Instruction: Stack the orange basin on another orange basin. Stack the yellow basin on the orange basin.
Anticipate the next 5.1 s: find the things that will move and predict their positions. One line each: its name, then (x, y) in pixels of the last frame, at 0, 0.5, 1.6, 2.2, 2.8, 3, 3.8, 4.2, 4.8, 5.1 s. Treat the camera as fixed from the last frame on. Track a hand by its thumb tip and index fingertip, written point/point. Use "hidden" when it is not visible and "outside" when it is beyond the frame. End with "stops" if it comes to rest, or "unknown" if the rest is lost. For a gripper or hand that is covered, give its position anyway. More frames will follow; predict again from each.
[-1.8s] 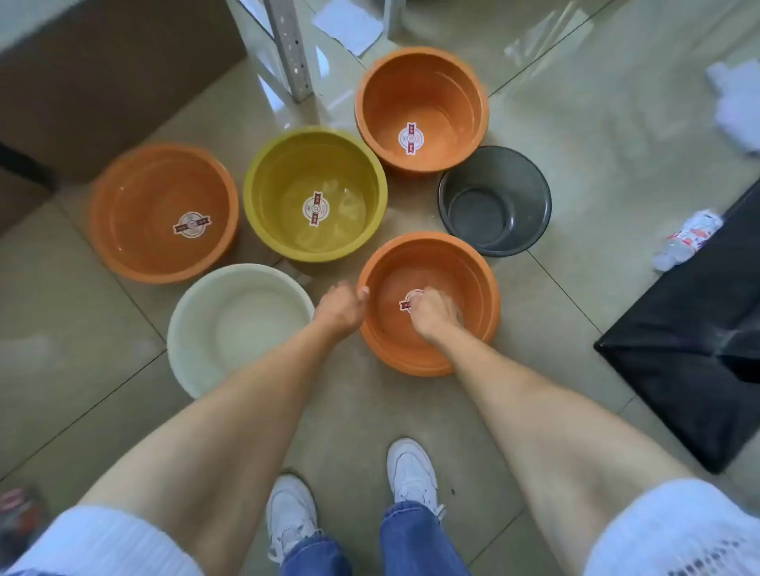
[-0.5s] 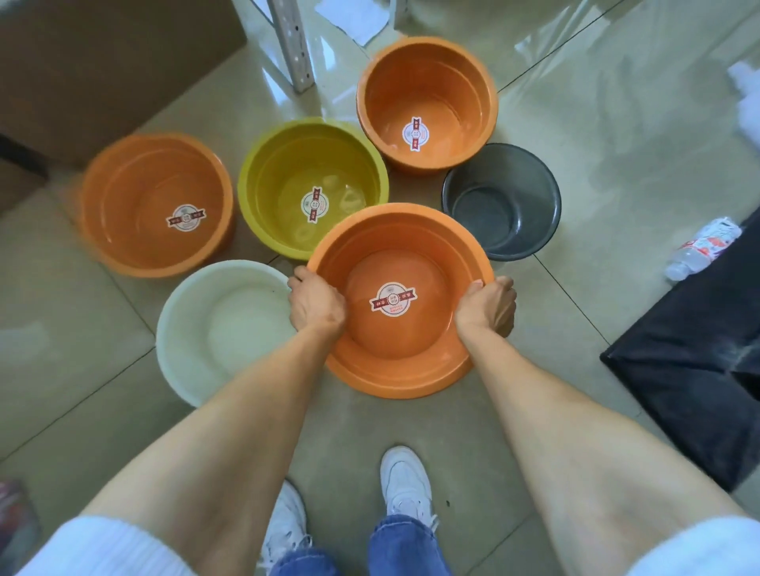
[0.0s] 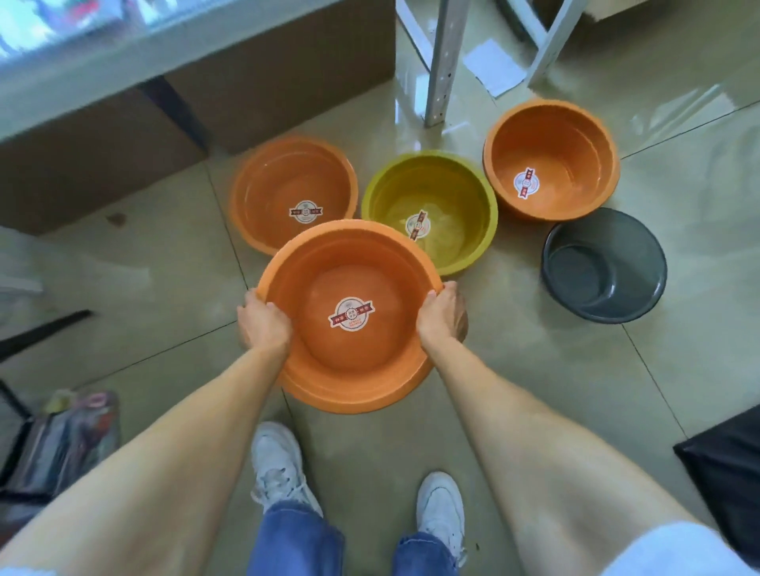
orange plastic basin: (350, 316) (342, 331) (363, 367) (363, 367) (363, 367) hidden hidden hidden hidden hidden
orange plastic basin: (293, 192) (293, 192) (291, 197) (273, 177) (307, 268) (319, 314) (330, 331) stops
yellow plastic basin: (430, 211) (430, 211) (430, 211) (430, 211) (430, 211) (430, 211) (430, 211) (426, 215) (426, 211) (399, 201)
left hand: (262, 304)/(256, 297) (264, 316)/(249, 309) (246, 212)/(227, 219) (216, 219)/(211, 212) (231, 313)/(220, 306) (247, 356)/(237, 350) (309, 286)/(303, 278) (373, 208)/(348, 203) (359, 213)/(356, 212) (320, 216)/(314, 219)
right hand: (440, 290)/(445, 288) (396, 308)/(405, 307) (337, 216)/(347, 226) (332, 199)/(339, 202) (377, 301)/(381, 310) (383, 341)/(393, 350) (421, 293)/(433, 299) (489, 231)/(497, 244) (487, 232)/(486, 233) (472, 220)/(474, 223)

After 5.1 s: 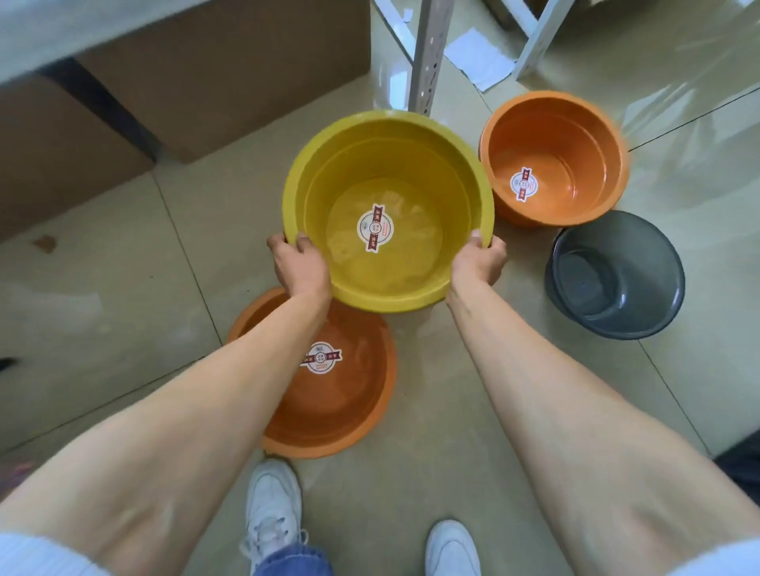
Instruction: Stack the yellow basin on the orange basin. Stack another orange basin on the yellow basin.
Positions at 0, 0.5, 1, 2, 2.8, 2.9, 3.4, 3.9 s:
yellow plastic basin: (388, 211) (298, 342) (316, 358) (318, 397) stops
orange plastic basin: (553, 158) (553, 158) (553, 158) (553, 158) (550, 160) (545, 160) (483, 164) (338, 269)
left hand: (294, 236)/(287, 239) (191, 402)/(182, 392) (216, 411)/(211, 401) (478, 192)/(471, 205) (492, 173)/(485, 162) (486, 176)/(478, 164) (413, 201)/(401, 183) (233, 312)/(228, 309)
right hand: (480, 233)/(481, 236) (390, 353)/(398, 344) (383, 384)/(389, 369) (549, 200)/(536, 212) (614, 169)/(615, 174) (615, 167)/(610, 170) (576, 155)/(572, 172) (439, 239)/(445, 252)

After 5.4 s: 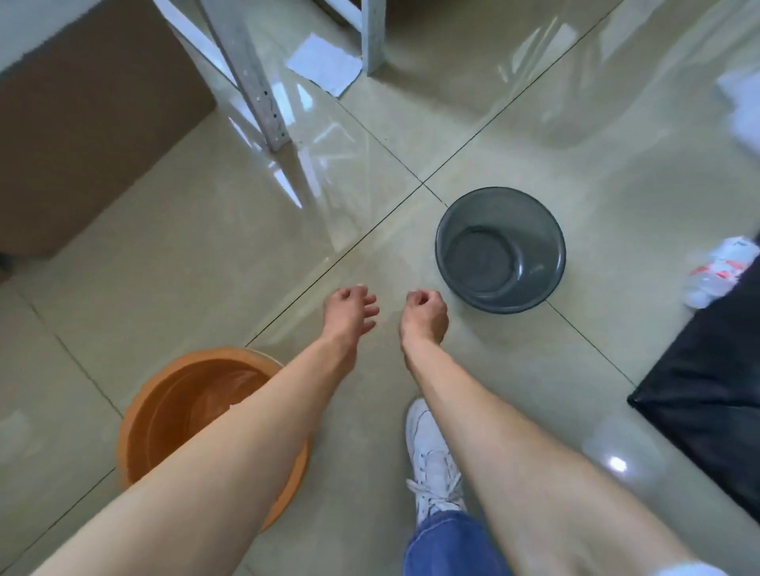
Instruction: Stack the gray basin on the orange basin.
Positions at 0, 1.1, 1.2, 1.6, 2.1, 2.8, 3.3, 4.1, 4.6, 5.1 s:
orange plastic basin: (214, 439) (214, 439) (214, 439) (214, 439) (214, 439) (195, 461) (221, 441) outside outside outside
gray translucent basin: (500, 249) (495, 250) (489, 249) (396, 264) (196, 397) (211, 446) (232, 433) (23, 456) outside outside
left hand: (363, 288)/(370, 288) (441, 225)/(444, 233) (431, 224)/(431, 235) (310, 253)/(319, 266) (64, 438)/(103, 440) (116, 488)/(114, 484) (149, 476)/(154, 487) outside outside outside
right hand: (418, 293)/(413, 297) (559, 249)/(553, 261) (558, 245)/(549, 260) (484, 241)/(467, 260) (282, 333)/(283, 355) (269, 393)/(294, 376) (270, 389)/(302, 386) (56, 401)/(105, 395) outside/(35, 397) outside/(27, 388)

